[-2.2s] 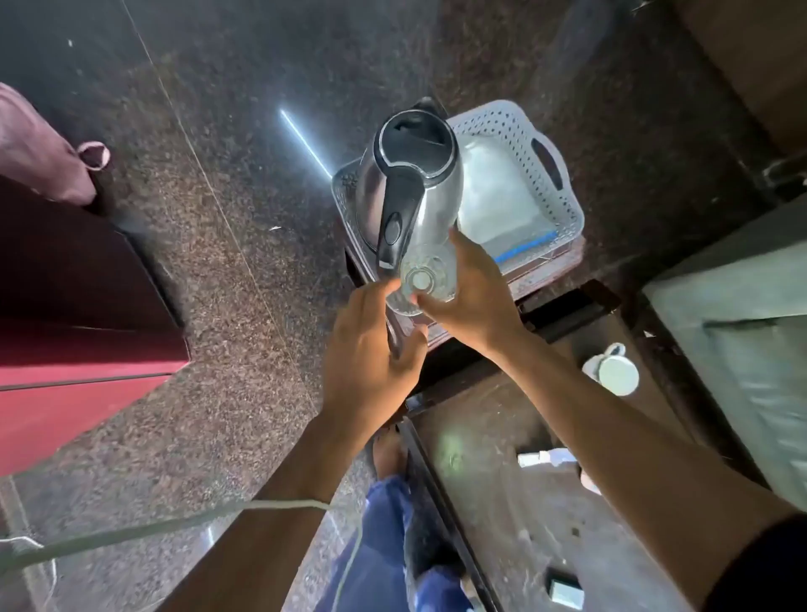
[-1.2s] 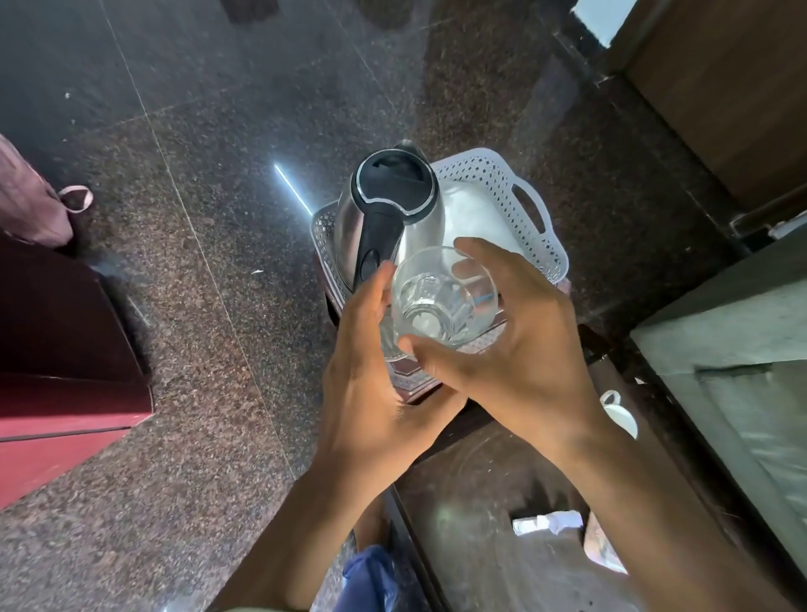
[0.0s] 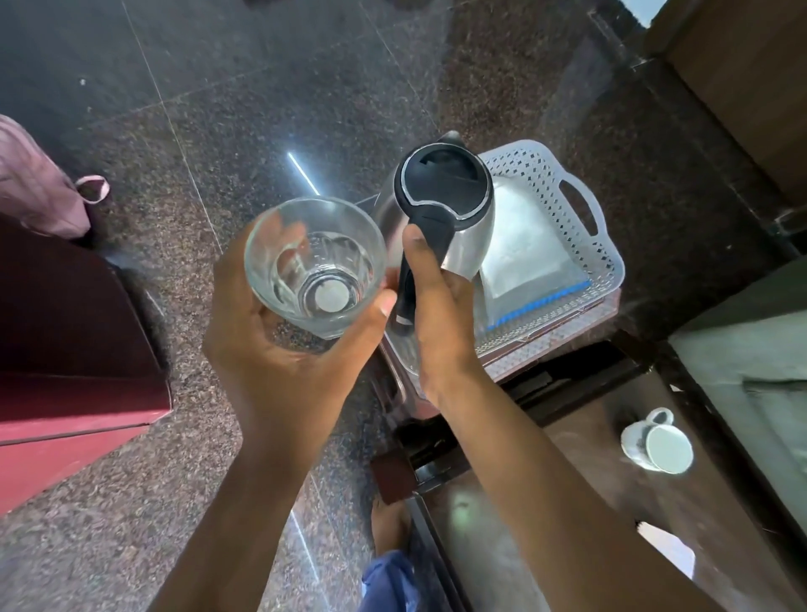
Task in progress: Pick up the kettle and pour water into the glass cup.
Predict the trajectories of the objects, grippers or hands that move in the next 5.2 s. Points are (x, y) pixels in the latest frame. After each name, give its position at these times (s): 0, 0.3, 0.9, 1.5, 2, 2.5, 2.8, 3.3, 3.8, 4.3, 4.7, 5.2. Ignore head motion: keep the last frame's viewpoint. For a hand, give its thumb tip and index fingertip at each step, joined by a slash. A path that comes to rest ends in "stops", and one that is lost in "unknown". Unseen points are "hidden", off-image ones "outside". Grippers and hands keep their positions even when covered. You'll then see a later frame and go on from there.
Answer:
clear drinking glass: (318, 269) (300, 256) (310, 233) (617, 382) outside outside outside outside outside outside outside outside
steel kettle with black handle: (436, 217) (431, 216) (480, 187) outside hidden outside outside outside outside outside outside outside
left hand: (375, 290)/(281, 229) (358, 275)/(262, 213) (373, 261)/(275, 183) (678, 448)/(599, 319) outside outside outside outside outside outside outside outside
right hand: (406, 237)/(380, 287) (405, 233)/(389, 306) (488, 213)/(459, 302) outside unknown

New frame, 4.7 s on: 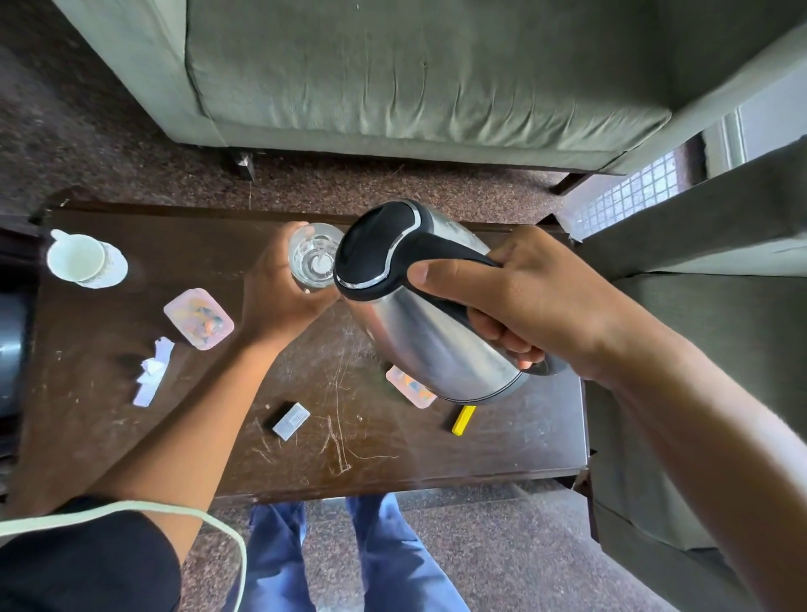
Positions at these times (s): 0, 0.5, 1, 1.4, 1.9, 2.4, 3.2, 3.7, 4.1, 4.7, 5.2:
clear drinking glass: (315, 256) (318, 260) (325, 263) (323, 249) (327, 269) (326, 273) (326, 273) (326, 274) (328, 276) (329, 273) (329, 263)
steel kettle with black handle: (429, 303) (430, 308) (432, 313) (439, 298) (444, 314) (454, 318) (445, 320) (446, 321) (444, 325) (441, 320) (423, 313)
left hand: (343, 276)/(309, 227) (341, 274)/(311, 227) (345, 286)/(314, 235) (351, 277)/(319, 225) (353, 289)/(323, 240) (350, 298)/(320, 246) (349, 296)/(318, 245) (349, 298)/(317, 247) (351, 300)/(320, 249) (350, 295)/(319, 245) (357, 283)/(325, 234)
right hand: (411, 275)/(496, 332) (410, 278)/(498, 332) (415, 286)/(505, 339) (411, 273)/(504, 330) (416, 285)/(505, 341) (423, 290)/(510, 342) (414, 292)/(507, 345) (413, 291)/(498, 344) (411, 297)/(496, 348) (411, 289)/(498, 340) (411, 285)/(490, 338)

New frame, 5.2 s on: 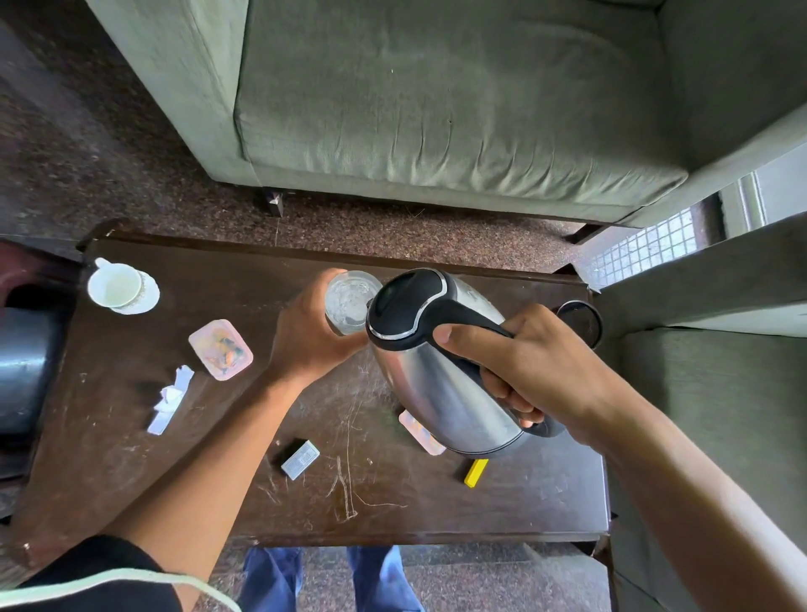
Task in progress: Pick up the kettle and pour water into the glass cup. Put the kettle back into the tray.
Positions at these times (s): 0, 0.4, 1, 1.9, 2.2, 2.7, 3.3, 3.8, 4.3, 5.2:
steel kettle with black handle: (446, 362) (434, 350) (454, 310) (438, 292) (363, 255) outside outside outside outside outside
left hand: (378, 324)/(351, 275) (377, 329)/(350, 277) (374, 325)/(338, 282) (368, 337)/(327, 272) (321, 335)/(281, 246) (33, 340)/outside outside outside outside outside
right hand: (436, 334)/(513, 392) (451, 341)/(518, 391) (474, 347)/(535, 390) (455, 328)/(503, 371) (376, 296)/(462, 341) outside outside outside outside outside

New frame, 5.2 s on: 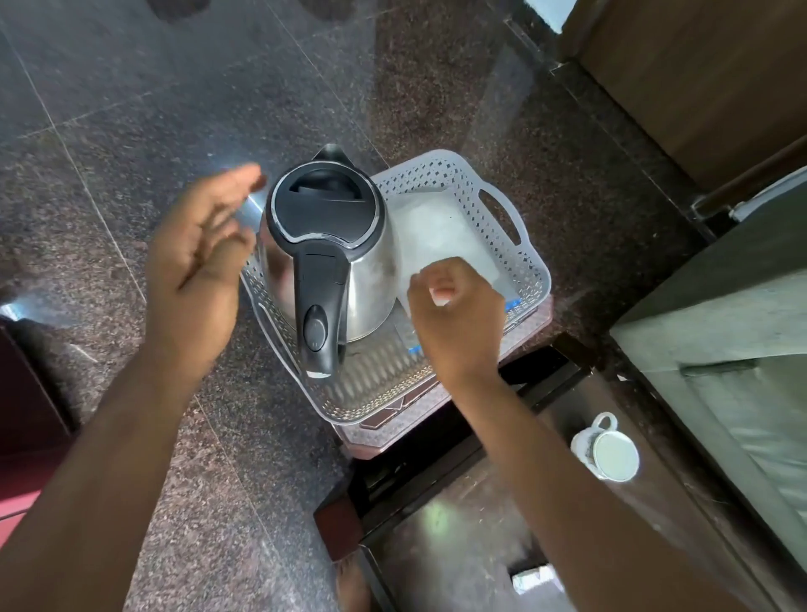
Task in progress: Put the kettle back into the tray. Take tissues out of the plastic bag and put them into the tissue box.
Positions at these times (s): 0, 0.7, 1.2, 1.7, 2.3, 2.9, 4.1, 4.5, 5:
clear plastic bag with blue zip: (444, 246) (444, 246) (444, 246) (450, 263) (527, 259) hidden hidden hidden outside
stack of white tissues: (439, 236) (439, 236) (439, 236) (446, 253) (520, 243) outside hidden hidden outside
left hand: (251, 240)/(256, 190) (463, 339)/(435, 265) (458, 335)/(406, 284) (454, 326)/(399, 277) (475, 333)/(406, 272) (728, 389)/(666, 289) outside outside outside
right hand: (418, 274)/(420, 278) (471, 297)/(498, 260) (463, 258)/(500, 252) (455, 254)/(477, 263) (513, 230)/(526, 229) (765, 395)/(779, 394) outside outside outside

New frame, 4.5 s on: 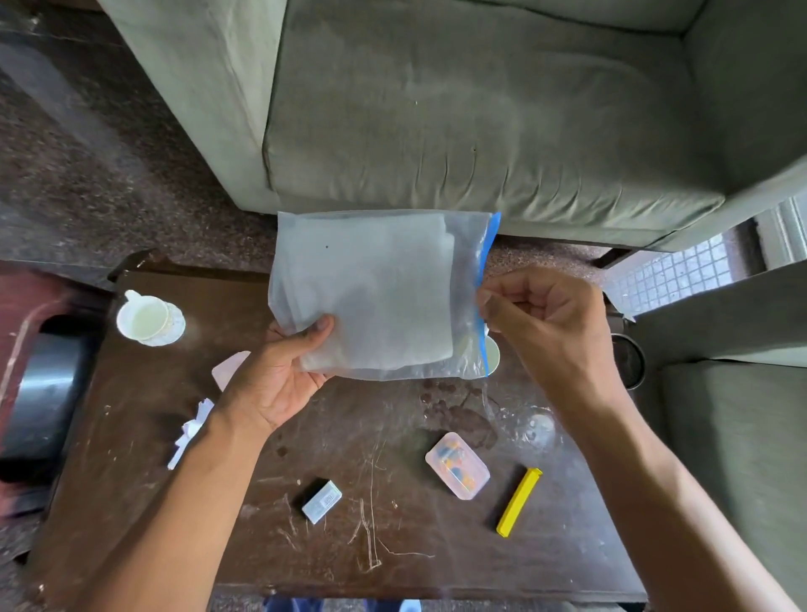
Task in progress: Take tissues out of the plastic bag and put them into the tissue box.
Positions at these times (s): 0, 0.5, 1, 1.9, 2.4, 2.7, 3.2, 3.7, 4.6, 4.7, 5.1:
clear plastic bag with blue zip: (382, 295) (387, 304) (408, 326) (477, 340) (524, 356) (511, 347) (487, 323) (535, 330) (555, 343) (558, 344) (563, 339)
stack of white tissues: (372, 293) (382, 303) (400, 326) (495, 348) (534, 370) (565, 373) (676, 374) (687, 374) (626, 362) (627, 362) (632, 364)
left hand: (326, 322)/(326, 283) (338, 330)/(339, 293) (359, 350)/(364, 316) (432, 344)/(427, 314) (456, 351)/(464, 320) (456, 348)/(458, 318) (436, 327)/(446, 298) (479, 330)/(485, 303) (497, 342)/(503, 313) (499, 343)/(508, 315) (490, 336)/(511, 310)
right hand: (487, 297)/(480, 294) (447, 317)/(455, 314) (441, 360)/(446, 357) (514, 359)/(516, 336) (546, 379)/(543, 359) (577, 390)/(580, 369) (687, 387)/(690, 369) (738, 391)/(708, 368) (662, 363)/(639, 339) (659, 367)/(638, 339) (688, 317)/(662, 328)

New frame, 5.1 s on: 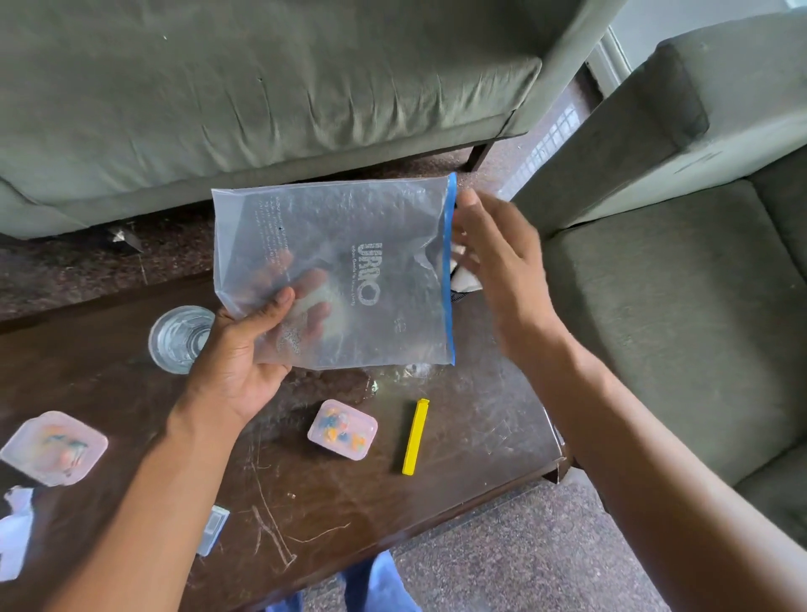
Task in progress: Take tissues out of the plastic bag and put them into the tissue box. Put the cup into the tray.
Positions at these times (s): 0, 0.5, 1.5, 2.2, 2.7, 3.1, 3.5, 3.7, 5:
clear plastic bag with blue zip: (337, 274) (146, 303) outside outside outside outside hidden hidden hidden
white ceramic cup: (317, 314) (317, 314) (317, 314) (317, 314) (317, 314) (317, 314) (317, 314) (317, 314) (19, 386)
left hand: (289, 295)/(291, 259) (67, 306)/(110, 274) outside outside outside outside outside (50, 405)/(56, 360) outside
right hand: (459, 201)/(446, 222) (246, 300)/(233, 282) outside outside outside outside (130, 338)/(114, 281) (289, 334)/(304, 277) outside

